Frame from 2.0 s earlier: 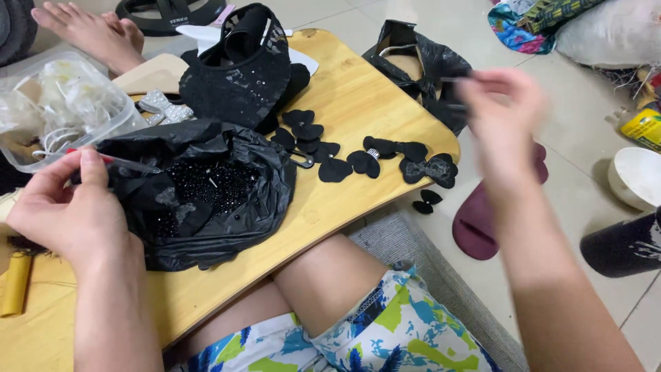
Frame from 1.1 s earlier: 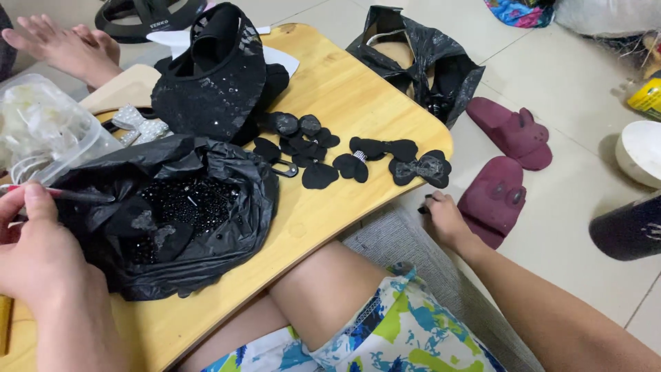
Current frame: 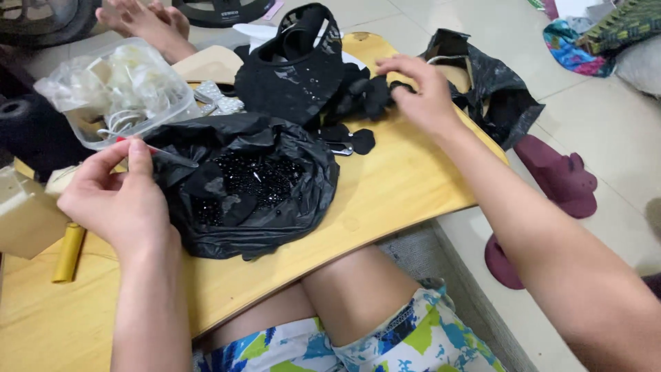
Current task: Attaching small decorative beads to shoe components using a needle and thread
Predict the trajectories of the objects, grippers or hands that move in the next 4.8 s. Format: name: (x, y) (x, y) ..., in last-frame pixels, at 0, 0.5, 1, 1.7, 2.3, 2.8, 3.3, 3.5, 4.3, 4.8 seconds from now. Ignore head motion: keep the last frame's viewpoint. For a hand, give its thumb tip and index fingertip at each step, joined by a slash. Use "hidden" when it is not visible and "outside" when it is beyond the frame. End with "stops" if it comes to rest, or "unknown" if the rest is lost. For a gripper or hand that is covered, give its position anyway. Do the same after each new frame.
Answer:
clear needle tube with red cap: (162, 154) (146, 162) (115, 227) hidden hidden hidden hidden hidden hidden hidden
black bow with grey pattern: (398, 91) (397, 106) stops
bunch of black fabric bows: (364, 98) (352, 125) stops
sewing needle with thread: hidden hidden hidden (91, 227) (117, 231) (116, 234) (114, 237) (111, 240) (118, 250) (121, 251)
left hand: (138, 144)/(135, 142) (115, 150)/(115, 149) (74, 217)/(79, 209) (96, 237)/(81, 230) (114, 243)/(98, 236) (111, 241)/(98, 233) (114, 246)/(101, 235) (115, 245)/(98, 238) (121, 245)/(99, 240) (119, 253)/(103, 243)
right hand: (406, 95)/(382, 76) (380, 104)/(370, 92) (108, 185)/(85, 178) (108, 207)/(83, 212) (130, 230)/(117, 231) (125, 237)/(114, 239) (124, 244)/(112, 246) (126, 244)/(112, 252) (126, 258)/(117, 261) (123, 267)/(109, 245)

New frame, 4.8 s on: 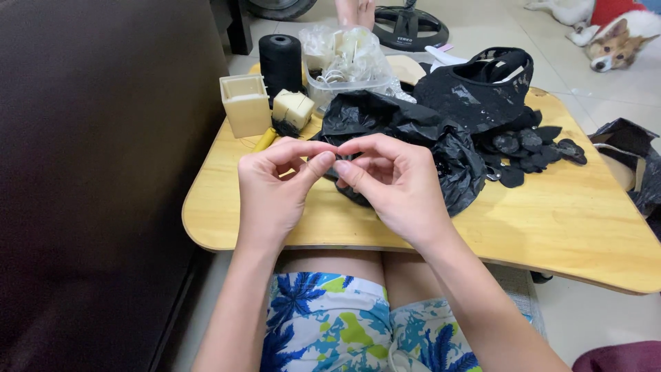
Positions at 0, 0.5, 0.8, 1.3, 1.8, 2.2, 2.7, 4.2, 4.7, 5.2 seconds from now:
black lace shoe upper: (474, 93) (474, 93) (474, 93) (474, 93) (474, 93) (474, 93) (474, 93) (474, 93) (474, 93) (551, 123)
plain black shoe upper: hidden hidden hidden hidden hidden hidden hidden (502, 100) (509, 88) (489, 36)
sewing needle with thread: (337, 155) hidden hidden hidden (357, 157) (355, 155) hidden hidden hidden hidden
left hand: (332, 156)/(328, 145) (330, 161)/(334, 155) (329, 158)/(331, 155) (341, 158)/(340, 168) (362, 163)/(354, 155) (353, 163)/(349, 154) (330, 147)/(326, 143) (339, 159)/(342, 154) (342, 159)/(337, 153) (336, 159)/(340, 156)
right hand: (337, 164)/(334, 147) (336, 175)/(333, 152) (339, 179)/(335, 158) (338, 182)/(334, 165) (360, 164)/(358, 155) (367, 169)/(357, 133) (457, 132)/(456, 118) (658, 178)/(653, 173) (446, 79)/(511, 90) (480, 48)/(498, 21)

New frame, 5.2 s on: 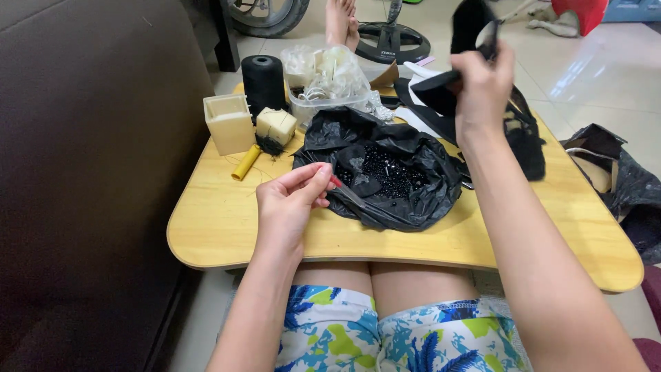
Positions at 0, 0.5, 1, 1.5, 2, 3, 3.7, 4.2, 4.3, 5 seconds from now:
clear needle tube with red cap: (345, 190) (349, 194) (347, 190) (349, 193) (348, 197) (340, 191) (345, 196) (349, 199) (351, 198) (330, 135)
black lace shoe upper: (522, 134) (488, 142) (523, 128) (556, 172) stops
plain black shoe upper: (465, 52) (439, 102) (439, 102) (439, 102) (451, 107) (457, 95) (442, 75) (462, 53) (440, 70) (435, 107)
left hand: (326, 171)/(330, 167) (332, 175)/(332, 170) (329, 173)/(330, 168) (330, 175)/(334, 171) (333, 175)/(328, 169) (321, 170)/(325, 163) (331, 172)/(326, 166) (332, 177)/(335, 172) (334, 175)/(338, 171) (314, 109)/(311, 110)
right hand: (459, 61)/(476, 35) (500, 136)/(493, 132) (569, 127)/(568, 124) (606, 200)/(627, 207) (404, 141)/(435, 117) (492, 144)/(508, 157) (474, 116)/(472, 122) (506, 65)/(507, 40) (499, 104)/(485, 65) (428, 79)/(429, 82)

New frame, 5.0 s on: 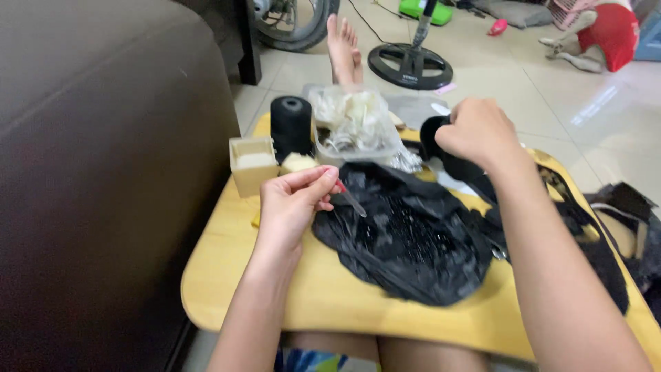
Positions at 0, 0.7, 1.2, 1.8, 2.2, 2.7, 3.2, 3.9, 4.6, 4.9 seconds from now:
clear needle tube with red cap: (349, 197) (334, 186) (322, 175) (327, 179) (328, 203) (358, 235) hidden hidden (370, 237) (374, 242)
plain black shoe upper: (454, 155) (500, 170) stops
tan pointed shoe piece: hidden hidden hidden hidden (471, 112) (463, 181) (463, 189) stops
left hand: (336, 172)/(331, 168) (319, 161)/(316, 160) (315, 158)/(311, 157) (321, 163)/(317, 163) (308, 180)/(312, 177) (337, 210)/(341, 203) (350, 227)/(344, 216) (305, 224)/(303, 215) (357, 235)/(356, 214) (350, 232)/(349, 211)
right hand: (453, 138)/(453, 139) (430, 122)/(442, 125) (396, 129)/(401, 128) (399, 119)/(411, 113) (518, 98)/(517, 99) (508, 185)/(513, 180) (350, 229)/(336, 221) (379, 229)/(362, 215) (375, 234)/(358, 215) (376, 235)/(361, 217)

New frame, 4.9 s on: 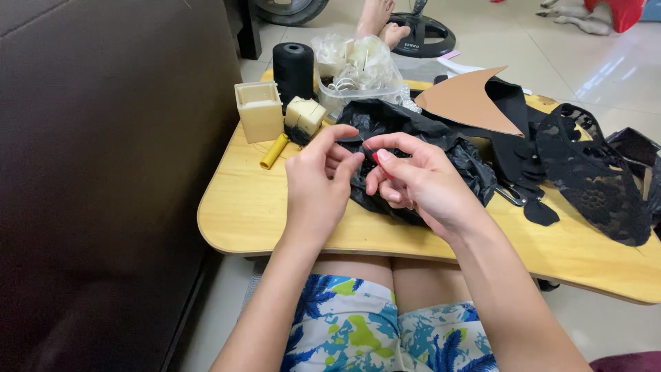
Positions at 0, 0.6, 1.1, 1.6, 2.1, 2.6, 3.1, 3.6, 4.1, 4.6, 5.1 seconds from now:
clear needle tube with red cap: (380, 162) (383, 166) (378, 159) (380, 203) (393, 209) (403, 193) (456, 172) (377, 172) (295, 171) stops
sewing needle with thread: hidden hidden (362, 157) (349, 151) (345, 147) (328, 147) (301, 144) (297, 141) (293, 138) (289, 134) (315, 96)
left hand: (357, 156)/(356, 135) (365, 159)/(356, 130) (358, 160)/(351, 143) (340, 144)/(353, 141) (331, 138)/(343, 131) (324, 154)/(331, 138) (299, 146)/(300, 151) (262, 141)/(265, 145) (280, 135)/(274, 148) (291, 130)/(291, 130) (306, 143)/(320, 167)
right hand: (382, 152)/(367, 141) (383, 151)/(368, 149) (372, 161)/(373, 151) (357, 165)/(356, 158) (359, 156)/(353, 158) (383, 145)/(374, 141) (450, 123)/(438, 121) (302, 152)/(305, 158) (277, 147)/(267, 134) (293, 146)/(289, 149) (321, 98)/(320, 98)

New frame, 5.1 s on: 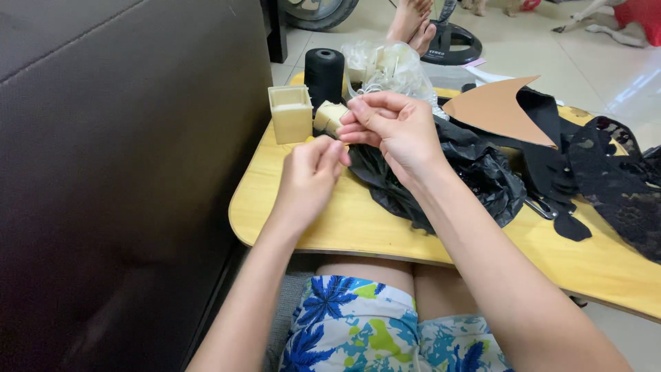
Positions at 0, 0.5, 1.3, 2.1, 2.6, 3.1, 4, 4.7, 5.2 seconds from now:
sewing needle with thread: (349, 98) hidden hidden (480, 94) (466, 91) (405, 125) hidden (510, 166) (580, 174)
left hand: (337, 144)/(350, 167) (329, 165)/(331, 180) (235, 151)/(255, 154) (229, 146)/(246, 153) (269, 151)/(262, 158) (238, 133)/(247, 148) (311, 174)/(313, 185) (331, 159)/(330, 167) (329, 140)/(328, 150)
right hand: (355, 100)/(353, 101) (309, 55)/(310, 58) (453, 85)/(446, 88) (491, 93)/(481, 94) (477, 84)/(469, 87) (400, 127)/(405, 128) (404, 12)/outside (518, 172)/(511, 154) (585, 182)/(585, 169)

